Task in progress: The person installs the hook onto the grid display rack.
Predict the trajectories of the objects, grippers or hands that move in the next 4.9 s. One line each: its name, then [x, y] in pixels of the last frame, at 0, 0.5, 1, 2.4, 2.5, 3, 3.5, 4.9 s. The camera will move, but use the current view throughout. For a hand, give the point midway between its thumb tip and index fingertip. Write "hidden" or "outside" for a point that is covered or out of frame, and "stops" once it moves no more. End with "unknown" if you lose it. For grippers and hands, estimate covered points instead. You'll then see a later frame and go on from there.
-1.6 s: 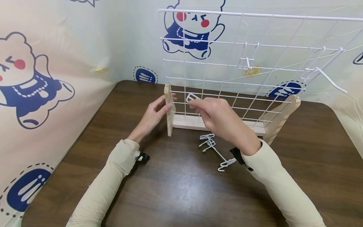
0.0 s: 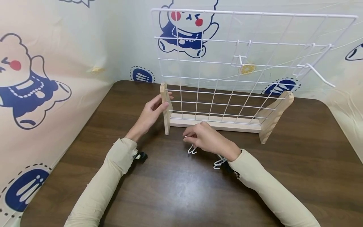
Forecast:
short white wire hook: [192, 148] [184, 143] [198, 119] [188, 86] [186, 87] stops
right hand: [178, 139] [178, 140] [190, 119] [176, 89] [174, 92] [174, 96] [188, 102] [201, 127]

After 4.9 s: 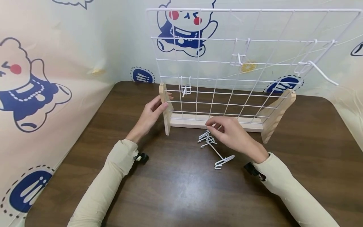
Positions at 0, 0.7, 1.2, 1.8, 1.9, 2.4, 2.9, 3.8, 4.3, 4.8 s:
short white wire hook: [208, 141] [206, 139] [205, 140] [204, 143] [206, 143] [212, 141] [210, 142] [216, 129] [225, 122] [225, 118]
right hand: [201, 128] [201, 139] [201, 140] [201, 140] [201, 140] [203, 136] [201, 138] [211, 123] [217, 115] [220, 114]

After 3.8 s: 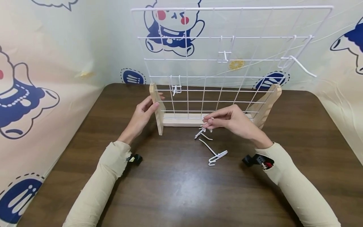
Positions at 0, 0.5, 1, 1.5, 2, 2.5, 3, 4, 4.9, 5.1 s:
short white wire hook: [206, 126] [215, 118] [214, 115] [209, 110] [216, 114] [208, 105] [216, 103] [218, 84] [221, 82] [212, 88]
right hand: [202, 121] [207, 113] [210, 111] [211, 105] [210, 106] [209, 106] [214, 98] [215, 84] [217, 82] [205, 91]

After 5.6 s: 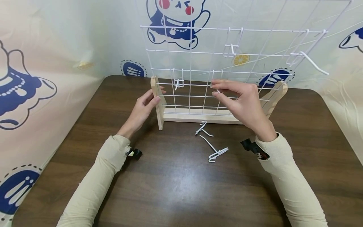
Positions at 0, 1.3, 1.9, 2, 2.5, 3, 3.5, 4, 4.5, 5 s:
long white wire hook: [215, 150] [215, 150] [214, 150] [214, 150] [217, 153] [216, 150] [217, 149] [218, 149] [219, 146] [220, 141]
right hand: [207, 91] [201, 130] [203, 147] [205, 148] [209, 150] [206, 147] [207, 145] [207, 145] [209, 143] [210, 138]

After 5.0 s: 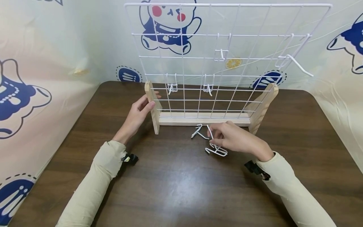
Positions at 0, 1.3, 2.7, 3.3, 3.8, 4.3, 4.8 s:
long white wire hook: [214, 144] [217, 135] [229, 117] [241, 107] [254, 94] [261, 87] [255, 88]
right hand: [205, 141] [210, 130] [225, 113] [238, 104] [253, 93] [258, 85] [253, 86]

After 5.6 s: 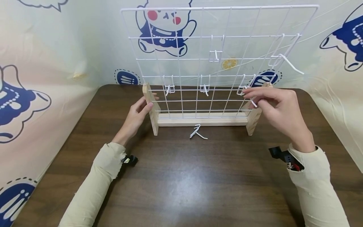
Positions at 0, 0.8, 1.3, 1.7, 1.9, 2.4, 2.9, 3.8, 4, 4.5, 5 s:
short white wire hook: [196, 132] [196, 132] [196, 132] [196, 132] [196, 132] [196, 132] [196, 132] [202, 135] [201, 136] [204, 136] [199, 137]
right hand: [248, 98] [235, 114] [215, 120] [208, 124] [205, 127] [199, 135] [197, 140] [206, 140] [206, 137] [199, 132] [195, 135]

